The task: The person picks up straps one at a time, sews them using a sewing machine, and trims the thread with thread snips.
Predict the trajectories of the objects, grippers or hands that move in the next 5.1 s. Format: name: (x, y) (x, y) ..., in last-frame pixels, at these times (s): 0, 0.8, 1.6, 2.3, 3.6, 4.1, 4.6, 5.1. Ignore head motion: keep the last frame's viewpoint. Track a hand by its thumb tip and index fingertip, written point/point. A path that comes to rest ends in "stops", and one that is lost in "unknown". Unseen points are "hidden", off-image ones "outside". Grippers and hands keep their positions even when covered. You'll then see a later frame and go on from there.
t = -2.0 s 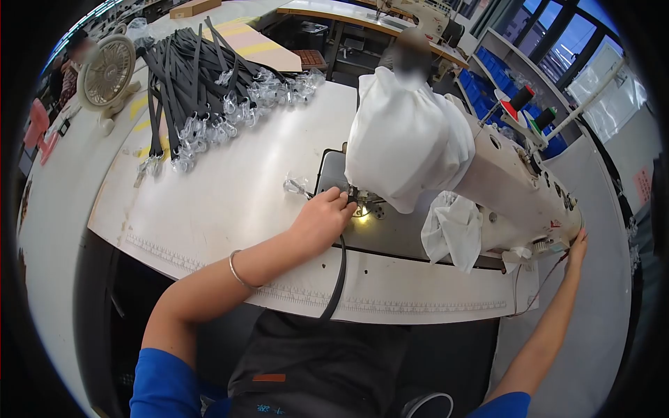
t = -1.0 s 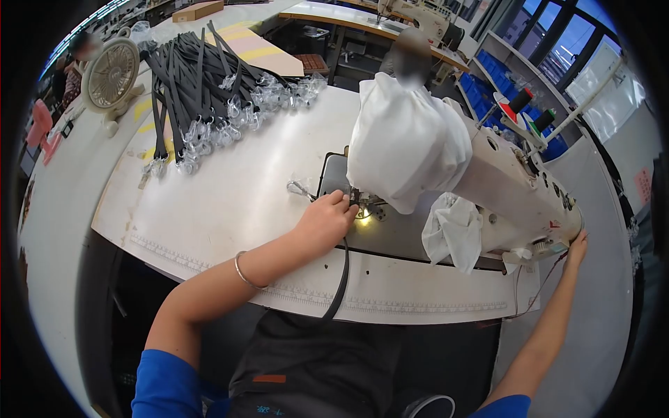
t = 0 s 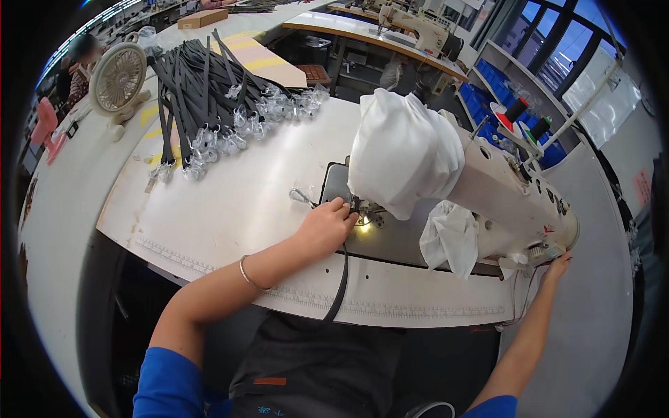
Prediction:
black strap with metal clasp: (344, 276) (330, 256) (342, 270) (350, 268) (344, 273) stops
left hand: (344, 227)/(353, 214) (335, 179)/(340, 170) (337, 228)/(348, 218) (342, 234)/(354, 222) (340, 230)/(355, 217) (343, 234)/(354, 220) (340, 235)/(354, 221) (340, 229)/(353, 217)
right hand: (570, 250)/(563, 247) (570, 248)/(563, 241) (580, 218)/(580, 223) (578, 220)/(576, 228) (572, 251)/(566, 247) (574, 238)/(569, 239) (572, 239)/(567, 240) (583, 222)/(583, 223)

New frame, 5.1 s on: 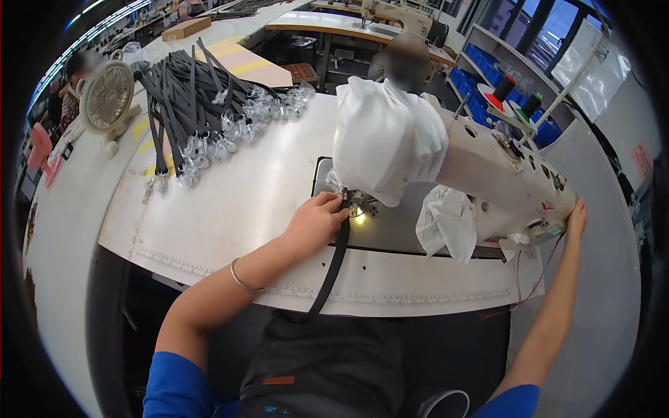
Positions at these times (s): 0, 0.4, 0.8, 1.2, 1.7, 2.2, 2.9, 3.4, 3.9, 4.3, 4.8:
black strap with metal clasp: (336, 265) (325, 261) (318, 264) (324, 269) (329, 266) (334, 269) (315, 230) (315, 272) (315, 272) (315, 272) (315, 244)
black strap with metal clasp: hidden hidden hidden hidden hidden hidden hidden (334, 115) (316, 153) stops
thread snips: hidden hidden hidden hidden hidden (409, 282) (348, 281) (385, 253) (331, 211) (331, 215) (354, 283)
left hand: (334, 223)/(345, 210) (335, 222)/(346, 209) (337, 222)/(347, 207) (337, 224)/(349, 211) (337, 224)/(348, 211) (335, 236)/(342, 228) (334, 156)/(331, 136) (332, 134)/(325, 121) (302, 223)/(302, 199) stops
right hand: (583, 198)/(583, 199) (580, 199)/(580, 204) (581, 198)/(580, 203) (582, 203)/(581, 205) (567, 229)/(561, 227) (402, 265)/(399, 252) (341, 280)/(339, 264) (366, 251)/(365, 241) (342, 225)/(352, 217) (338, 227)/(344, 219) (340, 272)/(342, 266)

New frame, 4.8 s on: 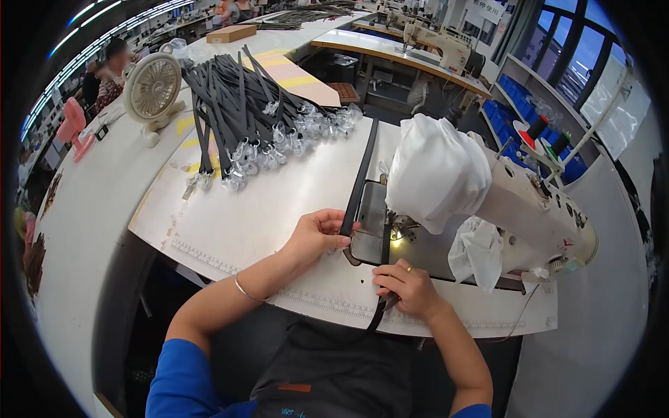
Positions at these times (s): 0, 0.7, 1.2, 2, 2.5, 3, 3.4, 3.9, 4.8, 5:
black strap with metal clasp: (385, 259) (372, 263) (379, 266) (420, 268) (441, 263) (441, 263) (440, 265) (414, 255) (414, 241) (414, 239)
black strap with metal clasp: (363, 175) (173, 85) (69, 218) stops
left hand: (347, 241)/(351, 218) (71, 152)/(70, 144) (66, 280)/(71, 273) (378, 264)/(387, 252) stops

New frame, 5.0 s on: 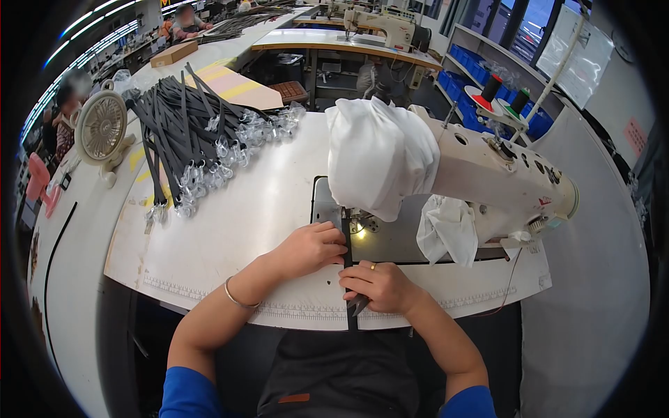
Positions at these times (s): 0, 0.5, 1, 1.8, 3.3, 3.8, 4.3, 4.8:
black strap with metal clasp: (347, 240) (346, 234) (343, 232) (337, 205) (336, 131) (283, 157) (292, 156) (291, 158)
thread snips: (359, 303) (359, 303) (361, 299) (391, 304) hidden hidden hidden hidden
left hand: (338, 263)/(343, 252) (338, 262)/(343, 251) (336, 259)/(338, 240) (330, 221)/(334, 214) (339, 207)/(344, 200) (335, 225)/(332, 222) stops
right hand: (345, 294)/(349, 285) (346, 294)/(349, 285) (348, 290)/(349, 280) (375, 293)/(378, 281) (575, 202)/(570, 208) (576, 205)/(571, 207) stops

